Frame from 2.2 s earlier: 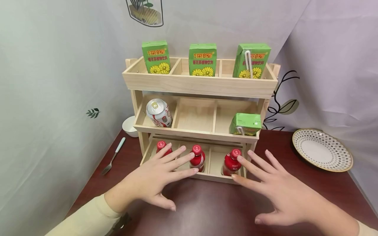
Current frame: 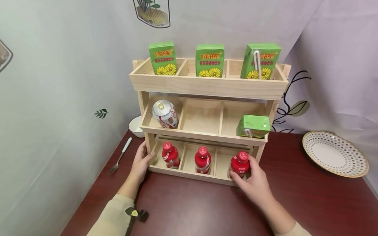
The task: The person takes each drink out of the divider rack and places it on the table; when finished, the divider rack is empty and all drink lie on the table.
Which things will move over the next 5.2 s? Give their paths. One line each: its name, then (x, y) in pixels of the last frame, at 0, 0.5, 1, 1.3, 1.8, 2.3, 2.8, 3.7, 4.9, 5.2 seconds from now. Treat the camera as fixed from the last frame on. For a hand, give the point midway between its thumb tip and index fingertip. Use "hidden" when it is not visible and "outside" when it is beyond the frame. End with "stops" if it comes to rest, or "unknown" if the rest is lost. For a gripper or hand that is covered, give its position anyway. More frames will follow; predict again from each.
small red drink bottle: (239, 166) (239, 165) (240, 165) (240, 165) (249, 165) (263, 166) (275, 166) (275, 164) (274, 156) (273, 154)
right hand: (235, 167) (235, 167) (234, 168) (235, 168) (245, 166) (260, 166) (273, 165) (274, 163) (270, 158) (269, 158)

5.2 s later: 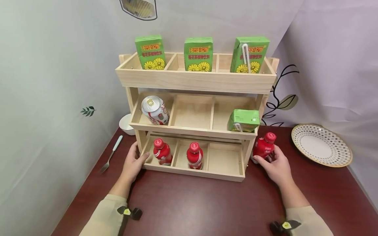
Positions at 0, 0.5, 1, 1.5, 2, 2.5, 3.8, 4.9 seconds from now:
small red drink bottle: (263, 147) (263, 143) (262, 137) (262, 133) (262, 130) (263, 125) (263, 123) (263, 122)
right hand: (260, 152) (259, 148) (257, 142) (255, 138) (254, 133) (255, 130) (258, 130) (270, 148)

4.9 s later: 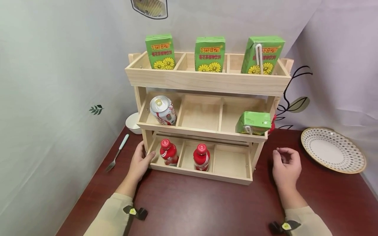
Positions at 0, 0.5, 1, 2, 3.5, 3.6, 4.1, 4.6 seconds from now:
small red drink bottle: (201, 158) (201, 158) (201, 158) (201, 158) (203, 157) (203, 157) (206, 159) (212, 161)
right hand: (279, 152) (270, 159) (258, 162) (222, 166) (198, 161) (198, 161) (200, 161) (206, 164)

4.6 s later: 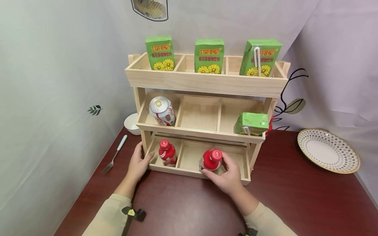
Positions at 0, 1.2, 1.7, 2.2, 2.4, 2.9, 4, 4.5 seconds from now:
small red drink bottle: (211, 161) (224, 170) (236, 172) (250, 178) (256, 180) (276, 183) (285, 172) (286, 165)
right hand: (205, 164) (217, 172) (229, 175) (243, 179) (250, 181) (271, 184) (282, 175) (284, 168)

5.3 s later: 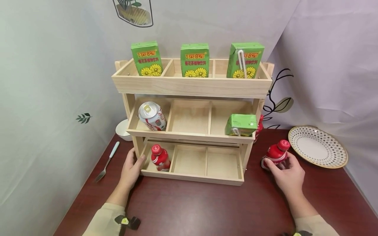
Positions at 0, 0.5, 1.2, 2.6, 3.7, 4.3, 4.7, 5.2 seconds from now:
small red drink bottle: (276, 154) (275, 148) (273, 138) (272, 133) stops
right hand: (273, 157) (273, 152) (271, 140) (268, 139) (281, 140) (276, 145) (271, 153) (262, 159)

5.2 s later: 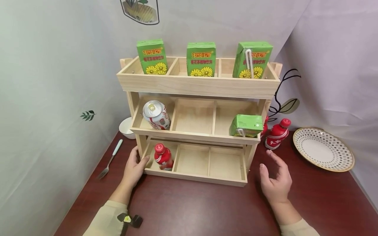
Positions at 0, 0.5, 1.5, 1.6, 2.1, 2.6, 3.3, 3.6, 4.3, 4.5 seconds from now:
right hand: (267, 160) (248, 170) (219, 171) (218, 171) (210, 170) (197, 171) (173, 172) (167, 168) (161, 163) (160, 162)

